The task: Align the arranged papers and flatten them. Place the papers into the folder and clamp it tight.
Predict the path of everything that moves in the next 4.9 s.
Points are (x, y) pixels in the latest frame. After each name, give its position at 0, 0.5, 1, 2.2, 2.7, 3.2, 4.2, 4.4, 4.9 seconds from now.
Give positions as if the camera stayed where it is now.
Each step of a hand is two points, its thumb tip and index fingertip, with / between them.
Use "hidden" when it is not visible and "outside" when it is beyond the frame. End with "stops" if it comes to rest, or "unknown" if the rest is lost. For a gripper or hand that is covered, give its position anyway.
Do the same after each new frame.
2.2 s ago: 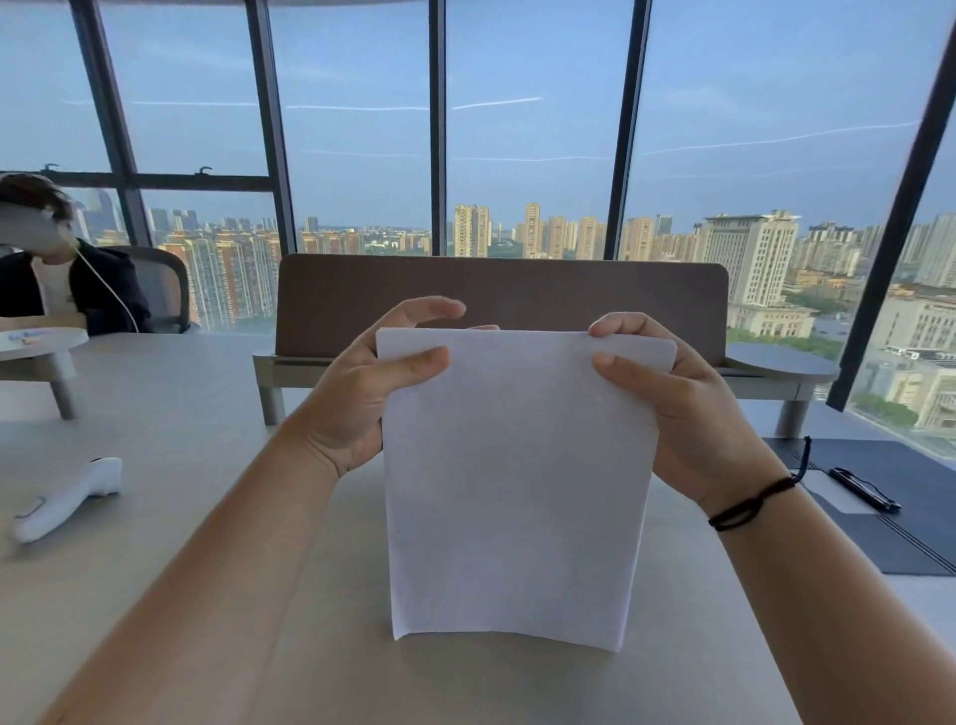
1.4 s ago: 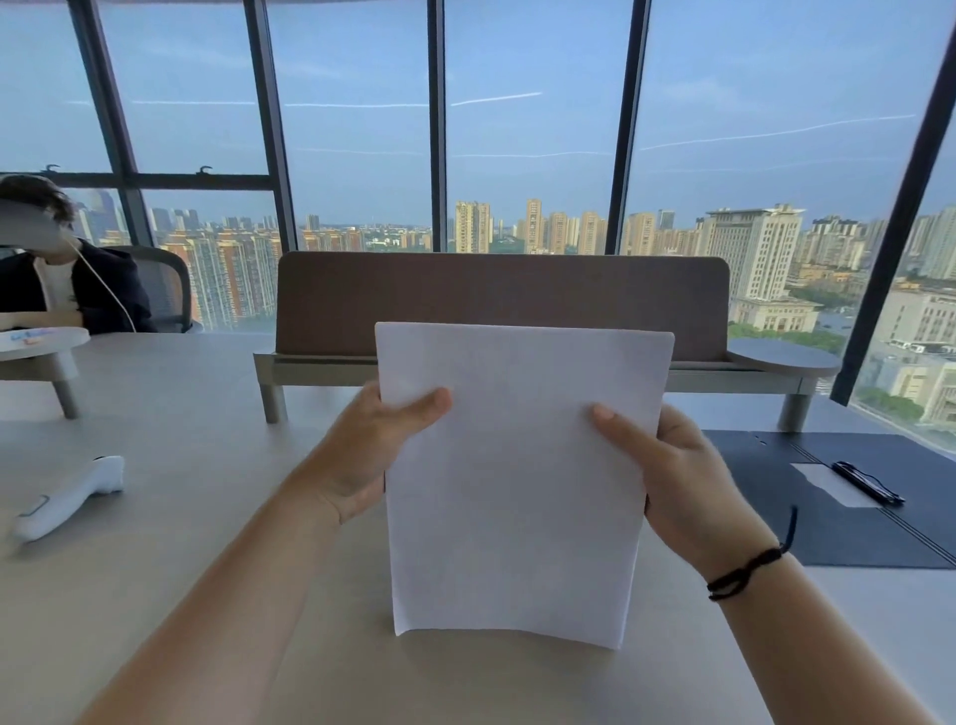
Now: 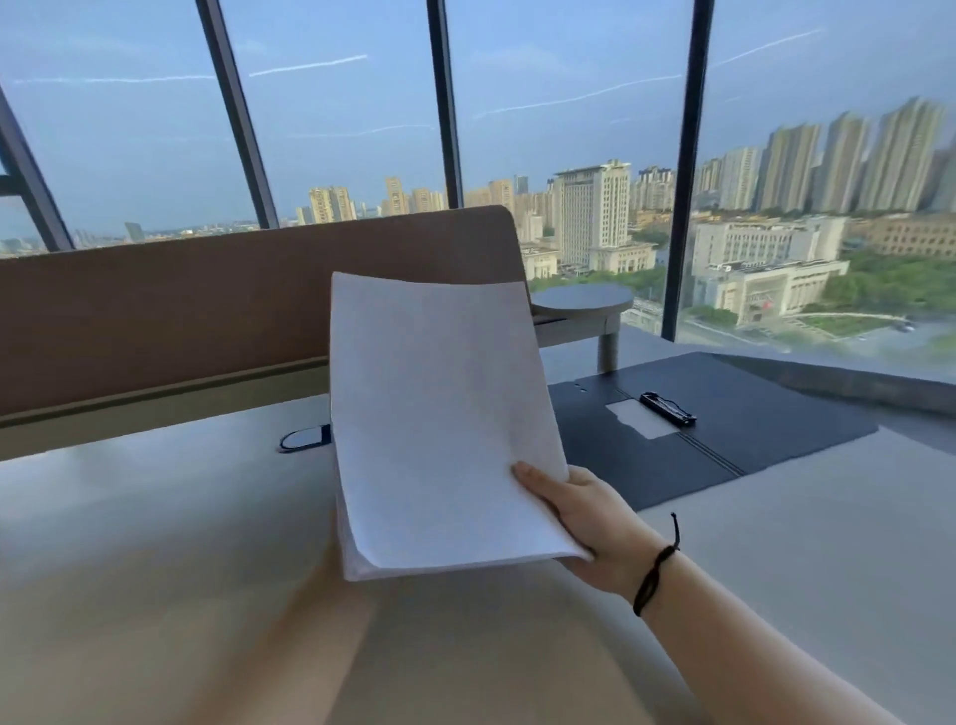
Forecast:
stack of white paper: (441, 429) (643, 379) (380, 534) outside (165, 684) (109, 718) outside outside outside
black clip folder: (687, 425) (569, 522) (442, 626) outside stops
right hand: (516, 471)/(498, 485) (547, 446)/(539, 451) (512, 501)/(503, 521) (333, 566)/(325, 590) (430, 567)/(421, 584) (430, 565)/(418, 583) (387, 578)/(375, 595) (378, 576)/(368, 588) (381, 583)/(368, 599)

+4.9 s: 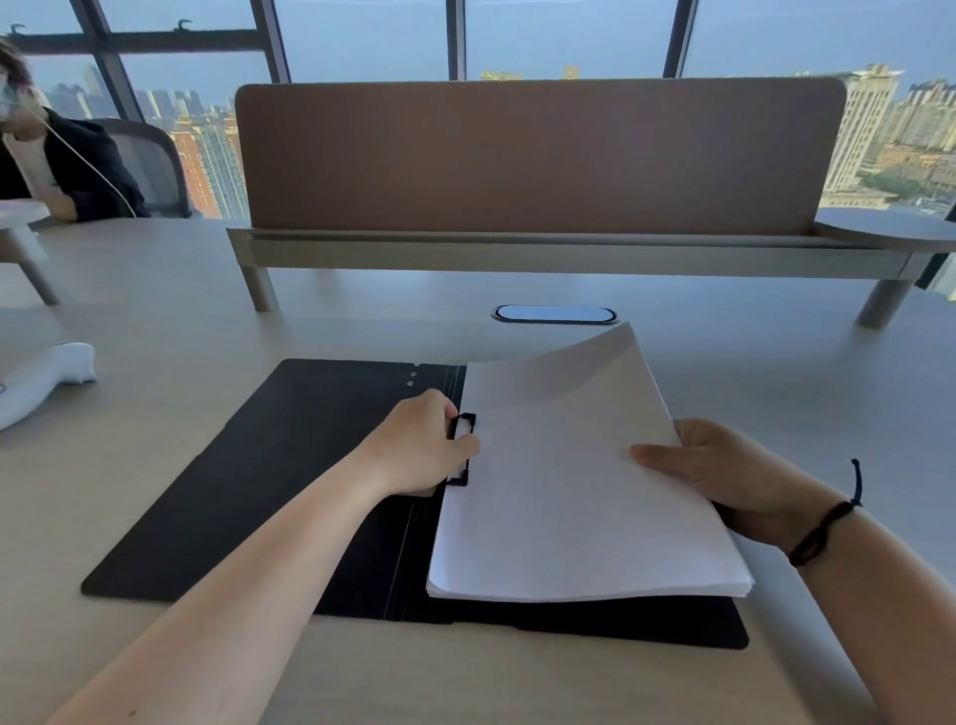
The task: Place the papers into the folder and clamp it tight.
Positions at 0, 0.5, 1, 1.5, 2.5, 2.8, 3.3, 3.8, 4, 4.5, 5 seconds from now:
stack of white paper: (565, 471) (564, 473) (574, 475) (608, 579) (608, 579) (608, 579) hidden hidden hidden hidden hidden
black clip folder: (411, 508) (411, 508) (411, 508) (411, 508) (372, 449) (462, 382) (569, 467) (575, 450) (611, 448) (856, 418) outside
left hand: (474, 433)/(455, 418) (477, 434)/(456, 420) (476, 436)/(454, 416) (470, 437)/(450, 428) (260, 395)/(200, 390) (607, 338)/(596, 322) (537, 501)/(511, 450) (537, 509)/(521, 456) (570, 488)/(564, 450) (867, 440)/(836, 414) outside/(943, 403)
right hand: (633, 454)/(614, 463) (630, 433)/(619, 445) (668, 467)/(659, 461) (578, 487)/(586, 442) (533, 543)/(542, 522) (548, 555)/(560, 567) (739, 568)/(706, 563) (553, 497)/(553, 486) (594, 496)/(595, 478) (875, 437)/(867, 422) outside

